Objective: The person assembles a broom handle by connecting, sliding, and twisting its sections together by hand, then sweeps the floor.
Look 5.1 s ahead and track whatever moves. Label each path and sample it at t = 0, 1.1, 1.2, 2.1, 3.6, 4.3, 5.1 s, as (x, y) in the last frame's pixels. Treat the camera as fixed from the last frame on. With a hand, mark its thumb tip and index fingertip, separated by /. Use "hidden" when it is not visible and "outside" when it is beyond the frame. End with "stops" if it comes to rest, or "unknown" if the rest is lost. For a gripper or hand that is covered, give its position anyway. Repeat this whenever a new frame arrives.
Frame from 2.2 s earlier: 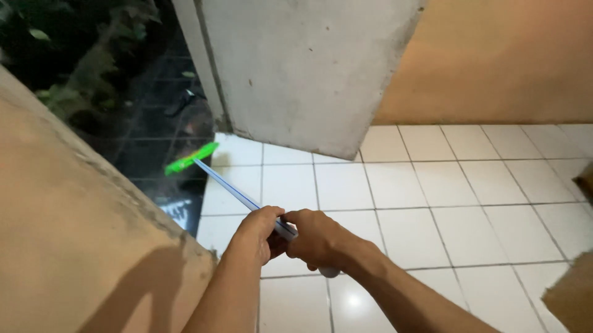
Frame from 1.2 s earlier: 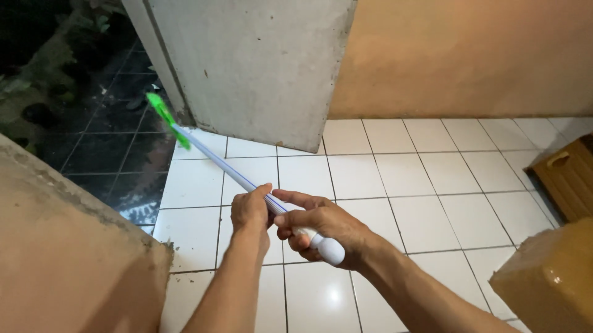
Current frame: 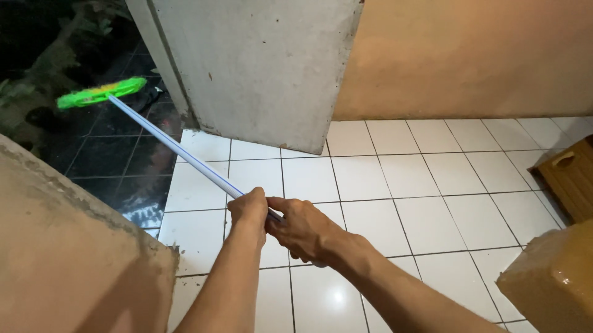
green broom with blue striped handle: (196, 164) (235, 191) (228, 192) (204, 177) (287, 184) (347, 86) (325, 65)
left hand: (260, 197)/(257, 206) (259, 199)/(258, 203) (255, 201)/(253, 210) (219, 193)/(231, 176) (362, 58)/(327, 54) outside (345, 29)/(326, 32)
right hand: (265, 219)/(266, 216) (260, 233)/(261, 239) (245, 234)/(251, 247) (249, 186)/(244, 193) (293, 157)/(287, 147) (371, 25)/(353, 26) (279, 115)/(284, 100)

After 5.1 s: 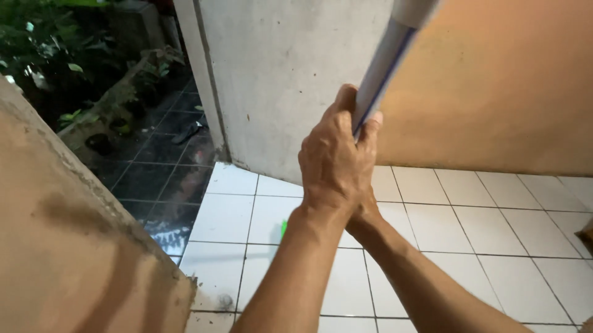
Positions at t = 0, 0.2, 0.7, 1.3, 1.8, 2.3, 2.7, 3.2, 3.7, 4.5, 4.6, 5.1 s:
green broom with blue striped handle: (357, 134) (305, 173) (338, 154) (348, 75) (234, 201) (207, 180) (196, 131) (174, 175) (199, 137) (230, 216) (251, 241) (245, 242)
left hand: (376, 113)/(360, 112) (383, 86)/(367, 86) (355, 112)/(324, 105) (373, 54)/(350, 71) (226, 49)/(236, 72) (181, 29)/(215, 76) outside/(207, 14) (150, 14)/(178, 51) (206, 128)/(208, 113) (265, 280)/(267, 222) (259, 282)/(271, 224) (241, 242)/(239, 227)
right hand: (314, 170)/(319, 156) (320, 148)/(319, 134) (325, 195)/(331, 180) (295, 149)/(295, 141) (236, 233)/(251, 201) (211, 215)/(223, 189) (197, 133)/(206, 106) (174, 203)/(187, 167) (180, 166)/(188, 164) (261, 225)/(258, 234) (270, 240)/(268, 250) (251, 268)/(254, 270)

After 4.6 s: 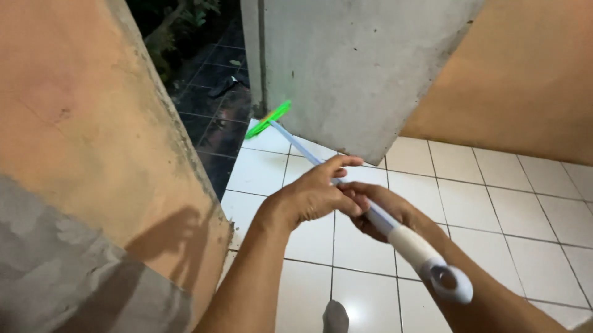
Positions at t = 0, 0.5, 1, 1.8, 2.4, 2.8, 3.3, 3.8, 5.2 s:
green broom with blue striped handle: (334, 179) (323, 181) (298, 143) (347, 194) (289, 143) (229, 125) (239, 121) (249, 119) (309, 31)
left hand: (357, 215)/(361, 163) (325, 179)/(314, 167) (319, 156)/(303, 150) (348, 195)/(337, 199) (276, 158)/(273, 166) (251, 145)/(245, 160) (249, 148)/(250, 155) (259, 149)/(266, 152) (370, 63)/(362, 53)
right hand: (345, 183)/(343, 192) (327, 207)/(328, 209) (317, 178)/(309, 179) (343, 204)/(337, 210) (288, 175)/(288, 177) (252, 145)/(249, 136) (247, 142)/(255, 131) (259, 129)/(255, 139) (327, 47)/(324, 59)

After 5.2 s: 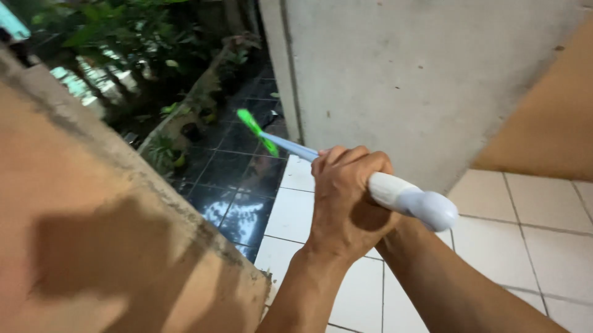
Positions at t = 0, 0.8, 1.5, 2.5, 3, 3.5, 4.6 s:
green broom with blue striped handle: (313, 156) (335, 175) (417, 259) outside outside outside outside
left hand: (398, 196)/(385, 188) (415, 224)/(396, 166) (421, 283)/(410, 243) outside outside outside outside
right hand: (337, 175)/(337, 182) (353, 195)/(353, 197) (434, 244)/(433, 261) (556, 221)/(539, 215) outside (587, 263)/(581, 247) outside

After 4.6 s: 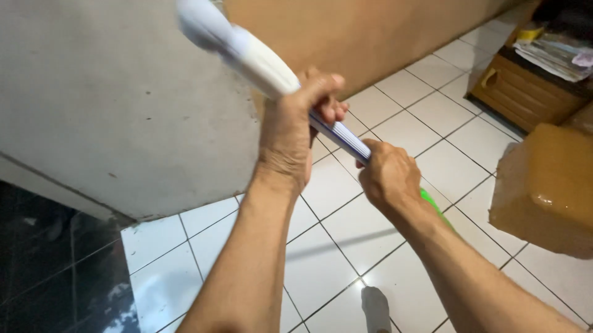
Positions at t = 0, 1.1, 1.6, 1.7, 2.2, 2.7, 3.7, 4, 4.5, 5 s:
green broom with blue striped handle: (357, 150) (376, 38) outside outside outside (451, 16) outside outside outside outside
left hand: (335, 78)/(319, 102) outside outside outside outside outside outside outside outside outside
right hand: (374, 169)/(362, 166) (354, 79)/(347, 76) (424, 19)/(420, 21) (442, 17)/(436, 19) (458, 25)/(462, 26) (429, 41)/(429, 47) outside outside outside outside

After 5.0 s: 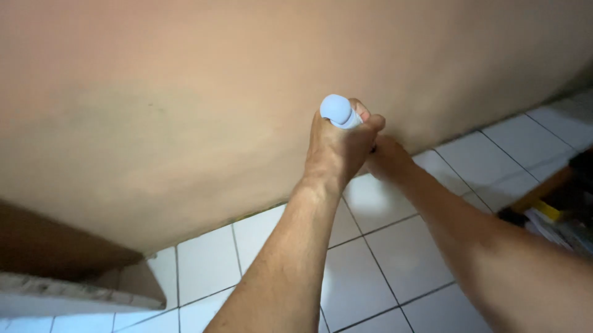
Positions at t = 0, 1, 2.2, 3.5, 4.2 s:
green broom with blue striped handle: (366, 139) (270, 306) (531, 77) (389, 172) (372, 197)
left hand: (375, 122)/(364, 131) (291, 273)/(275, 295) (576, 29)/(546, 37) (437, 137)/(420, 147) outside/(520, 86)
right hand: (355, 153)/(359, 156) (237, 261)/(251, 256) (501, 86)/(502, 90) (352, 173)/(364, 183) (315, 195)/(321, 198)

